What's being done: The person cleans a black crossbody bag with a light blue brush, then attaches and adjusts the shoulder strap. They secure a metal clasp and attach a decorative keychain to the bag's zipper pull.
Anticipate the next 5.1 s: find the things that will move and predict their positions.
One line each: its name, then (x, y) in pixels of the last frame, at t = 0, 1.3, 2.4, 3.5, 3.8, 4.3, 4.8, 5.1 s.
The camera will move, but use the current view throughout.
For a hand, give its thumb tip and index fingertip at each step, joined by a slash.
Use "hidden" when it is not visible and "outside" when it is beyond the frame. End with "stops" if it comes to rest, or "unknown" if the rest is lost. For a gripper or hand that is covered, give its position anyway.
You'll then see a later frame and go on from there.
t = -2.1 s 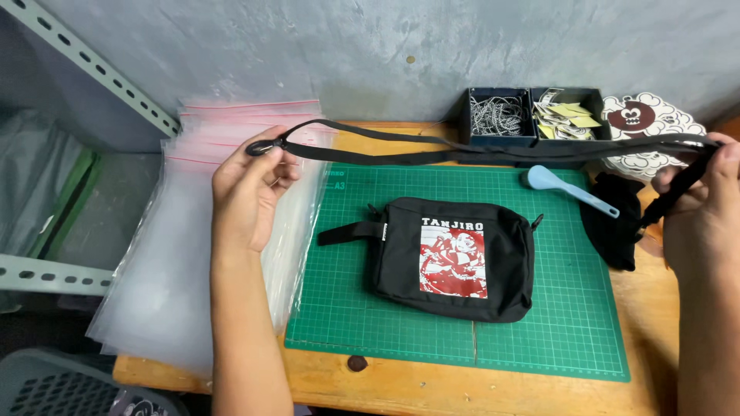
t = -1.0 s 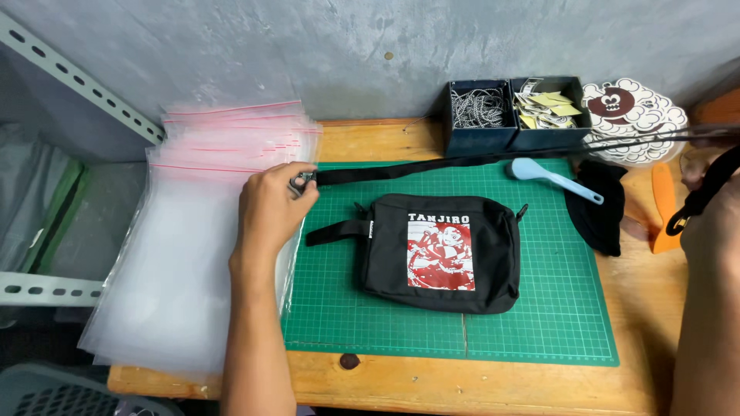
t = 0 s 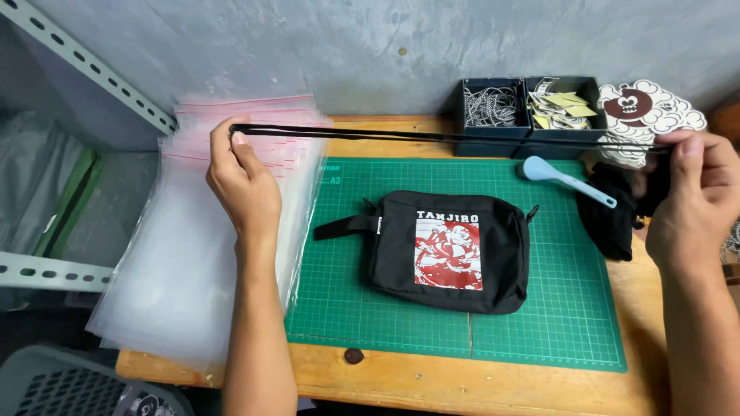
black shoulder strap with clasps: (457, 138) (469, 140) (465, 146) (494, 146) (484, 152) (461, 188) stops
left hand: (234, 141)/(244, 124) (265, 138)/(266, 141) (249, 136)/(256, 163) (297, 152)/(297, 151) (274, 145)/(283, 158) (442, 205)/(443, 213) (458, 222)/(471, 225) (469, 230)/(467, 225)
right hand: (692, 138)/(666, 147) (681, 135)/(667, 145) (697, 137)/(680, 142) outside/(718, 136) (718, 134)/(693, 145) (483, 238)/(494, 193) (483, 224)/(478, 218) (487, 219)/(483, 217)

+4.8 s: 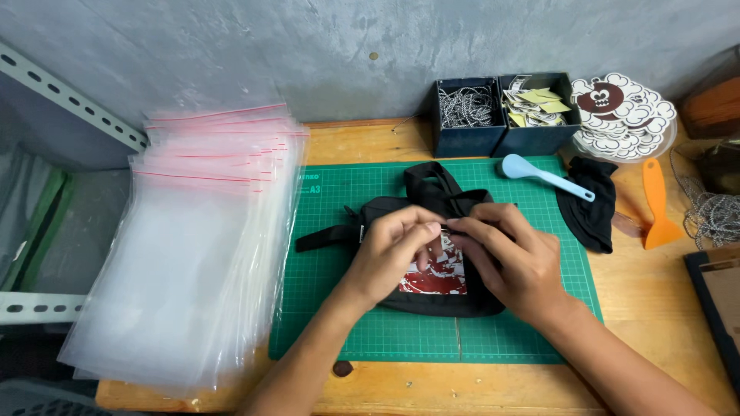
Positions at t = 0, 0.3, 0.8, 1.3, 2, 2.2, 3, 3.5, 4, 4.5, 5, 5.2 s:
black Tanjiro print bag: (435, 259) (435, 259) (435, 259) (435, 259) (435, 259) (435, 259) (435, 259) (435, 259) (435, 259) (428, 256) (451, 252) (452, 251)
black shoulder strap with clasps: (439, 192) (434, 192) (427, 195) (436, 193) (441, 194) (444, 196) (443, 195) (442, 195) (441, 193) (405, 178) (393, 138) (390, 139)
left hand: (436, 226)/(449, 228) (447, 234)/(445, 229) (441, 229)/(441, 230) (464, 242)/(461, 226) (466, 246)/(461, 229) (464, 245)/(460, 234) (464, 242)/(459, 235) (463, 240)/(460, 234) (375, 195)/(375, 187) (370, 202)/(363, 202) (389, 195)/(386, 181) (395, 194)/(388, 182)
right hand: (461, 227)/(455, 222) (464, 222)/(460, 221) (455, 230)/(455, 212) (465, 241)/(473, 216) (463, 243)/(467, 224) (464, 245)/(467, 223) (465, 245)/(472, 217) (464, 248)/(473, 224) (481, 217)/(493, 191) (432, 175)/(428, 152) (396, 182)/(395, 159) (397, 177)/(392, 161)

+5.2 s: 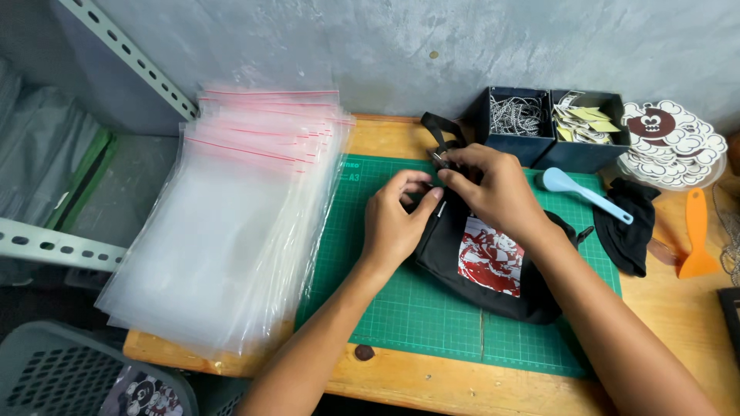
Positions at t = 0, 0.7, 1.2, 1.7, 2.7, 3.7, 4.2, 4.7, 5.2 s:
black Tanjiro print bag: (489, 253) (494, 253) (498, 257) (504, 260) (505, 260) (495, 264) (494, 272) (434, 250) (439, 249)
black shoulder strap with clasps: (442, 136) (440, 142) (439, 148) (446, 153) (443, 155) (431, 156) (437, 161) (437, 147) (444, 144)
left hand: (439, 191)/(433, 178) (450, 198)/(439, 185) (452, 203)/(445, 197) (452, 209)/(447, 206) (450, 205)/(442, 197) (436, 208)/(434, 200) (439, 211)/(426, 204) (368, 178)/(323, 150) (505, 225)/(493, 192)
right hand: (443, 175)/(440, 159) (452, 172)/(446, 178) (455, 186)/(436, 174) (452, 193)/(432, 180) (452, 193)/(435, 182) (468, 192)/(457, 169) (472, 188)/(454, 158) (543, 142)/(524, 108) (559, 151)/(525, 130)

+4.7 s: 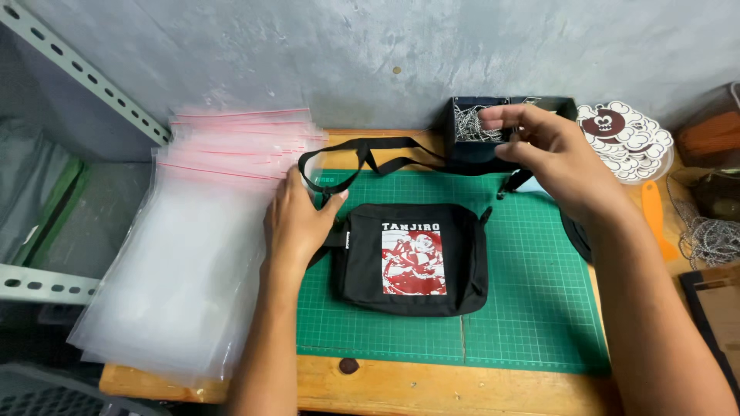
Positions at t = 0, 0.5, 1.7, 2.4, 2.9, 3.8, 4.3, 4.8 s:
black Tanjiro print bag: (413, 259) (413, 257) (413, 257) (419, 257) (410, 265) (403, 265) (411, 267) (415, 288)
black shoulder strap with clasps: (405, 159) (403, 157) (406, 164) (417, 150) (426, 159) (423, 166) (417, 157) (413, 165)
left hand: (343, 193)/(297, 168) (471, 230)/(459, 199) (456, 222)/(441, 233) (496, 240)/(480, 213) (475, 240)/(472, 230) (469, 245)/(475, 248) (442, 220)/(439, 224) (384, 231)/(368, 220)
right hand: (501, 149)/(481, 118) (508, 157)/(474, 140) (452, 246)/(457, 252) (511, 193)/(513, 195) (493, 228)/(497, 226) (482, 235)/(477, 237) (493, 204)/(486, 200) (469, 248)/(476, 215)

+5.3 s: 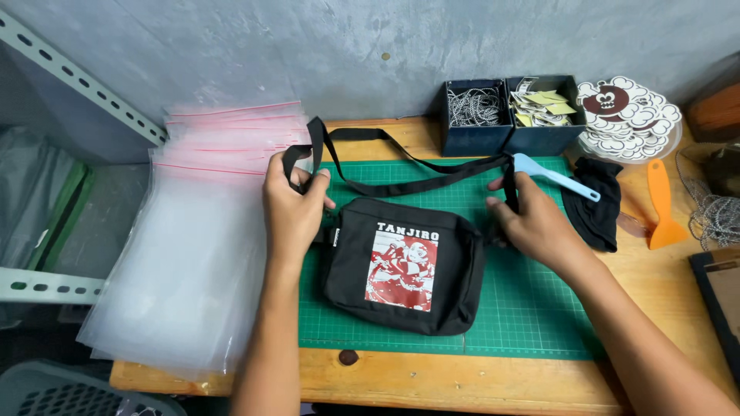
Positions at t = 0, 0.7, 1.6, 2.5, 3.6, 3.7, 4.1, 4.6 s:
black Tanjiro print bag: (402, 267) (406, 271) (398, 226) (390, 249) (417, 264) (422, 266) (416, 276) (416, 276)
black shoulder strap with clasps: (410, 184) (433, 185) (452, 147) (424, 178) (429, 170) (424, 175) (394, 193) (366, 201)
left hand: (320, 176)/(307, 155) (339, 200)/(332, 185) (305, 175)/(305, 171) (275, 162)/(279, 171) (296, 150)/(318, 196) (293, 149)/(350, 168) (269, 152)/(358, 185) (290, 153)/(364, 197)
right hand: (488, 208)/(490, 195) (583, 150)/(591, 126) (643, 121)/(661, 110) (549, 193)/(530, 195) (547, 181)/(546, 205) (531, 194)/(554, 214) (503, 231)/(536, 242) (433, 192)/(432, 178)

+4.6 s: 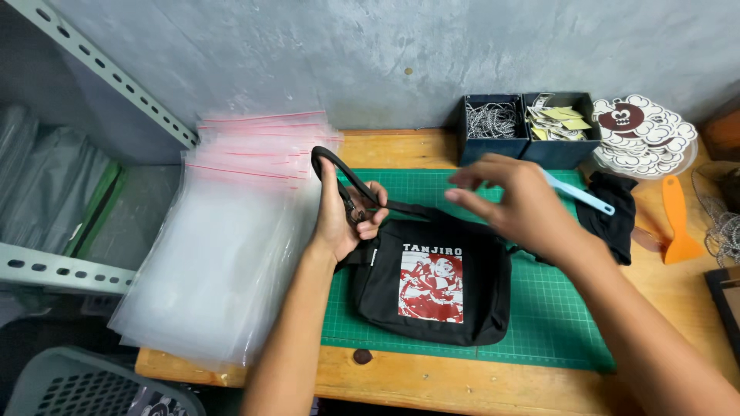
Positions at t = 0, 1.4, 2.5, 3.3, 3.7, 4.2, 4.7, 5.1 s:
black Tanjiro print bag: (431, 281) (433, 275) (434, 281) (434, 291) (434, 292) (438, 298) stops
black shoulder strap with clasps: (387, 205) (420, 182) (423, 206) (418, 209) (423, 209) (425, 209) (426, 214) (430, 208)
left hand: (318, 157)/(385, 201) (394, 197)/(386, 174) (396, 214)/(396, 201) (386, 220)/(387, 204) (389, 218)/(394, 204) (400, 221)/(405, 209) (406, 223)/(410, 212) (396, 220)/(398, 205)
right hand: (452, 198)/(452, 185) (456, 174)/(448, 161) (458, 214)/(450, 195) (459, 214)/(448, 200) (466, 214)/(456, 204) (456, 215)/(459, 210) (446, 216)/(450, 213) (471, 211)/(469, 202)

